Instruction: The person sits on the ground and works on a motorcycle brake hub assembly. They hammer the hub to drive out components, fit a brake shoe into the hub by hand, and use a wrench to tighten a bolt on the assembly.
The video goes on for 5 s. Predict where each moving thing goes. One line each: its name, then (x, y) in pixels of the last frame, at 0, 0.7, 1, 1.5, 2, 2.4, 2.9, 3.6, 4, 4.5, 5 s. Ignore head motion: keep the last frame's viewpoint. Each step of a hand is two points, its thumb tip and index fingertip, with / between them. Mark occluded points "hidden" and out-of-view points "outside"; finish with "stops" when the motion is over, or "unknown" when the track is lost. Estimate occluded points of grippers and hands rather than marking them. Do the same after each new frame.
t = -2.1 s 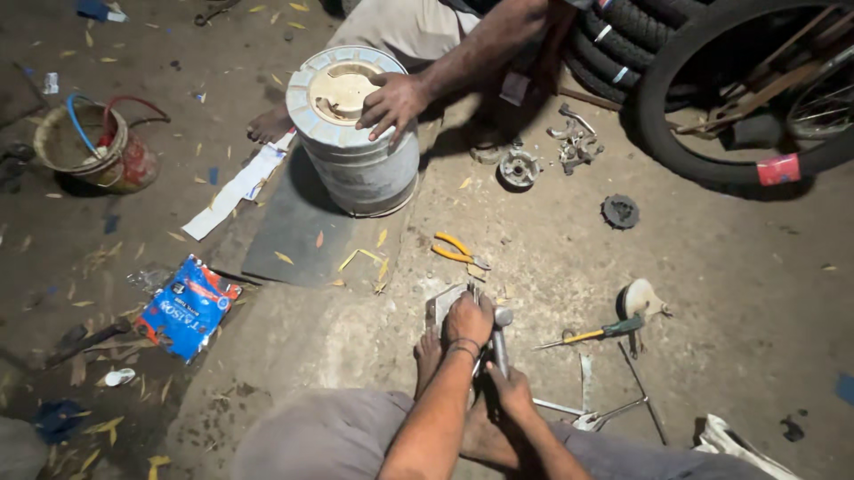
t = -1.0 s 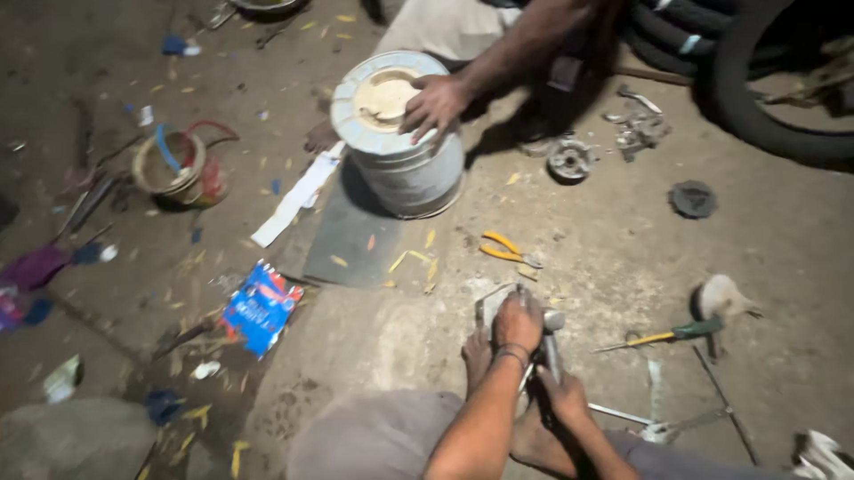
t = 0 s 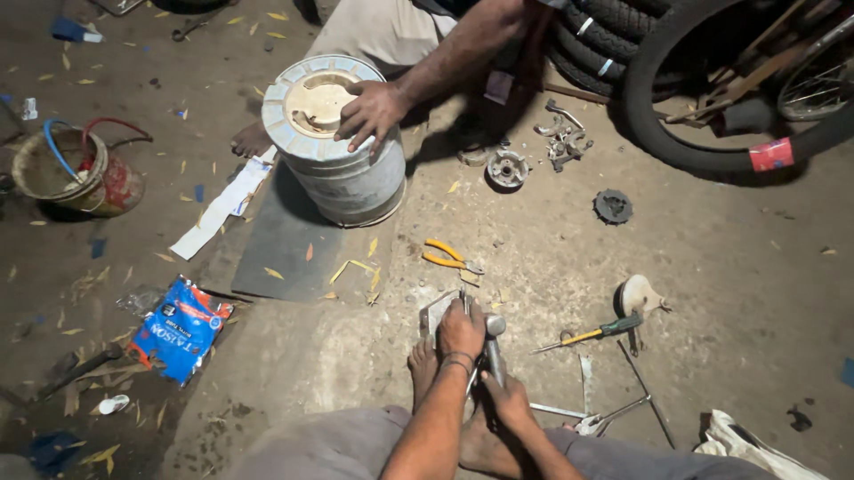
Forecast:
steel hammer: (494, 352) (494, 353) (492, 354) (494, 353) (494, 354) (494, 357) (497, 353) (503, 350) (622, 336) (526, 335) (518, 357)
right hand: (481, 368)/(481, 383) (481, 368)/(482, 384) (481, 372)/(480, 389) (481, 368)/(489, 382) (480, 368)/(484, 382) (477, 369)/(479, 387) (479, 366)/(488, 375) (492, 349)/(498, 380) (586, 344)/(559, 348) (521, 336)/(511, 365) (499, 345)/(496, 369)

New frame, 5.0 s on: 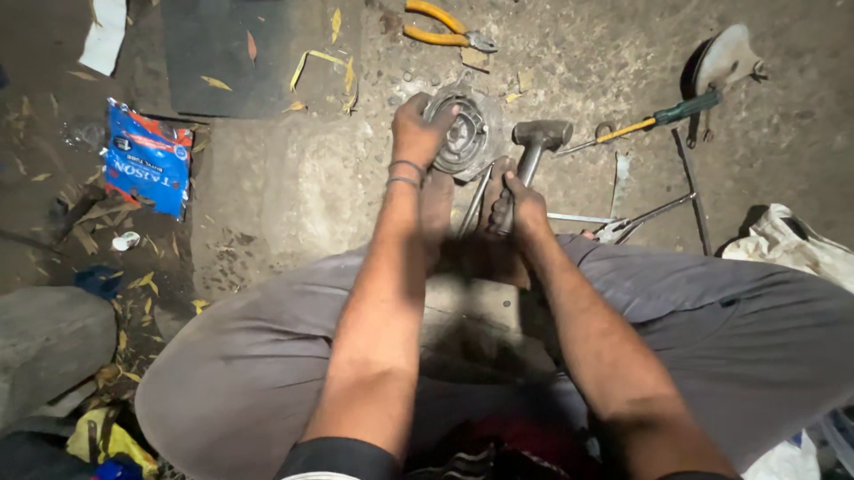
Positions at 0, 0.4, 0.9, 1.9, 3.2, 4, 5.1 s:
round metal brake hub plate: (454, 129) (463, 126) (463, 123) (466, 136) (467, 134) (459, 113) (475, 117)
left hand: (460, 104)/(442, 106) (455, 97)/(458, 80) (472, 98)/(436, 59) (459, 108)/(457, 95) (466, 126)/(423, 85) (451, 118)/(434, 91) (450, 106)/(453, 101)
right hand: (506, 151)/(500, 181) (511, 149)/(501, 173) (507, 144)/(497, 163) (505, 147)/(495, 171) (503, 149)/(494, 175) (499, 147)/(487, 170) (504, 194)/(516, 198)

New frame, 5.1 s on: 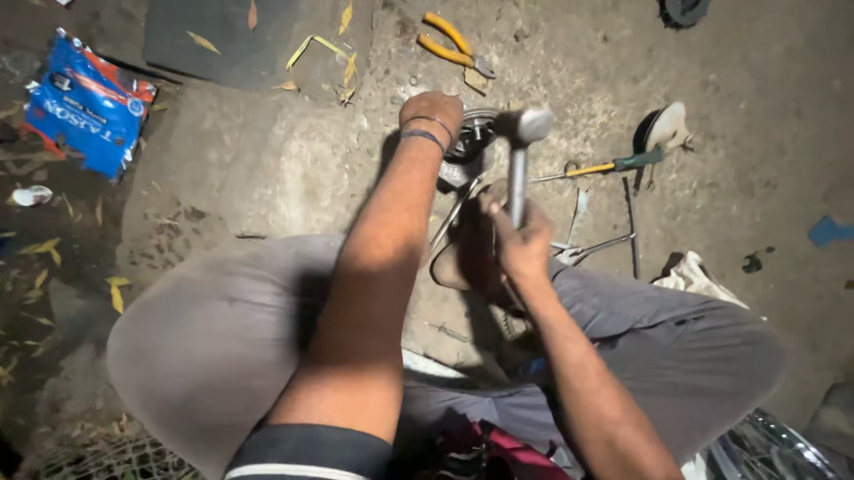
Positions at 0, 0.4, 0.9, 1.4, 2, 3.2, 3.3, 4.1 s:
steel hammer: (518, 171) (574, 196) (791, 269) (831, 185) (780, 149) (531, 164) (532, 159) (514, 185)
left hand: (445, 119)/(447, 116) (443, 122)/(448, 117) (443, 116)/(447, 113) (446, 109)/(446, 112) (448, 103)/(448, 107) (448, 102)/(450, 104) (450, 96)/(452, 98) (459, 99)/(459, 99)
right hand: (493, 203)/(502, 208) (514, 201)/(513, 211) (652, 235)/(625, 239) (713, 200)/(690, 215) (689, 184)/(679, 213) (508, 185)/(509, 202) (514, 178)/(514, 196) (488, 186)/(513, 175)

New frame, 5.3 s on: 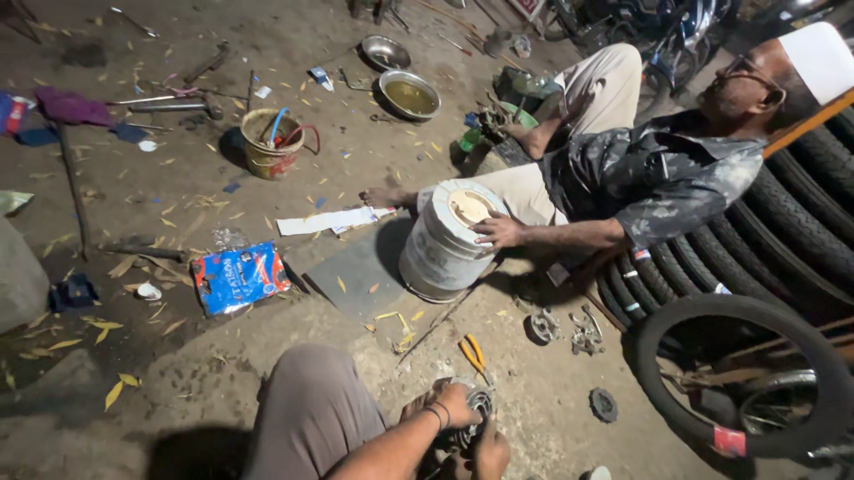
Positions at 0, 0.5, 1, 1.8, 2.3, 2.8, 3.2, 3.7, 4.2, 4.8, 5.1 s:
steel hammer: (488, 432) hidden hidden hidden outside outside (525, 440) (523, 464) (502, 459) (506, 458) (491, 455)
round metal brake hub plate: (471, 407) (477, 416) (491, 438) (482, 433) (474, 413) (475, 410) (473, 412) (470, 417) (472, 421) (460, 416) (469, 410)
left hand: (487, 419)/(474, 399) (487, 434)/(472, 413) (499, 453)/(479, 429) (485, 440)/(479, 422) (463, 415)/(467, 402) (464, 406)/(469, 392) (465, 398)/(469, 392) (456, 407)/(463, 401) (457, 412)/(463, 408) (461, 411)/(460, 396) (475, 408)/(475, 392)
right hand: (494, 403)/(471, 432) (488, 414)/(470, 436) (504, 429)/(492, 448) (486, 445)/(483, 464) (462, 470)/outside outside (508, 454)/(508, 458) outside (489, 468)/outside (492, 470)/outside (480, 474)/outside

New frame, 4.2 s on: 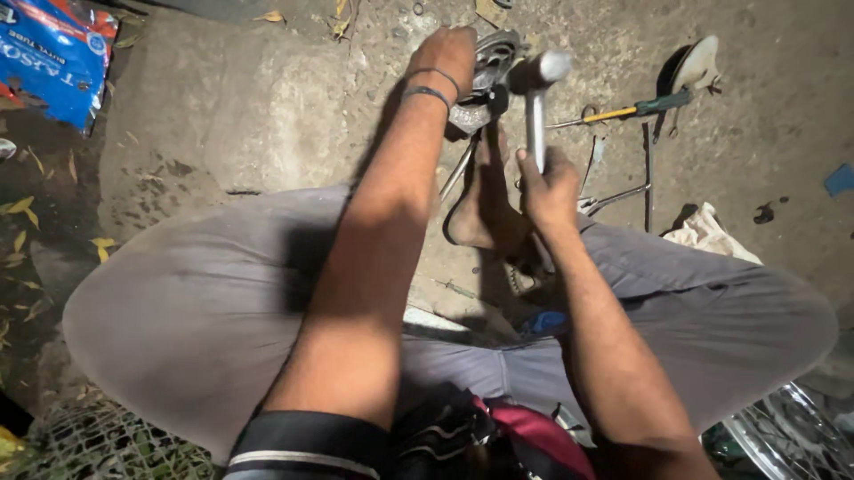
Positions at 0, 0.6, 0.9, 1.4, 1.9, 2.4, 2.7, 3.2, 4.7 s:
steel hammer: (536, 123) (542, 117) (518, 123) (501, 133) (541, 95) (509, 100) (504, 114) (498, 121) (495, 136)
round metal brake hub plate: (486, 64) (463, 72) (472, 61) (477, 64) (496, 21) (481, 51) (483, 53) (487, 45) (482, 52)
left hand: (458, 63)/(466, 51) (462, 65)/(454, 38) (481, 52)/(474, 22) (510, 54)/(487, 45) (508, 13)/outside (478, 53)/(476, 21) (471, 45)/(473, 23) (488, 55)/(488, 8) (515, 29)/(503, 23)
right hand: (518, 145)/(529, 167) (523, 146)/(525, 164) (506, 158)/(517, 173) (490, 161)/(505, 172) (523, 129)/(521, 144) (495, 127)/(498, 138) (486, 136)/(498, 143) (483, 142)/(492, 148) (485, 155)/(489, 164)

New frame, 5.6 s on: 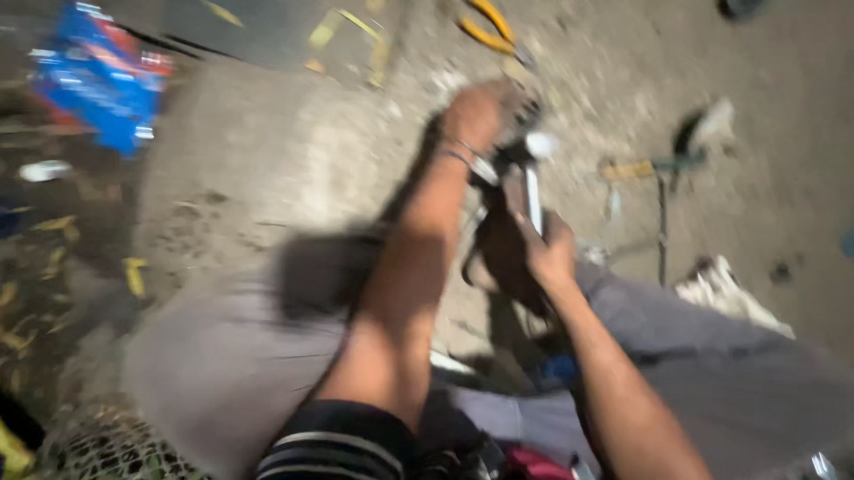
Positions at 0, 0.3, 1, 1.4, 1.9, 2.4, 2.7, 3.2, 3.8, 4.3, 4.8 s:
steel hammer: (532, 189) (532, 175) (526, 163) (529, 168) (531, 161) (531, 160) (530, 165) (551, 178) (640, 158) (588, 166) (543, 185)
round metal brake hub plate: (507, 113) (511, 111) (516, 97) (519, 100) (519, 100) (514, 102) (518, 109) (516, 119) stops
left hand: (520, 94)/(516, 85) (547, 99)/(532, 96) (544, 72)/(533, 70) (551, 79)/(533, 82) (551, 81)/(528, 83) (548, 72)/(532, 80) (550, 72)/(533, 85) (540, 85)/(521, 99) (533, 84)/(513, 95) (520, 75)/(503, 88) (516, 80)/(495, 97)
right hand: (520, 214)/(535, 224) (517, 193)/(527, 208) (503, 183)/(513, 183) (509, 181)/(514, 182) (513, 179)/(518, 187) (514, 180)/(512, 192) (511, 186)/(512, 206) (533, 196)/(536, 216) (589, 197)/(587, 210) (564, 191)/(569, 217) (526, 198)/(521, 219)

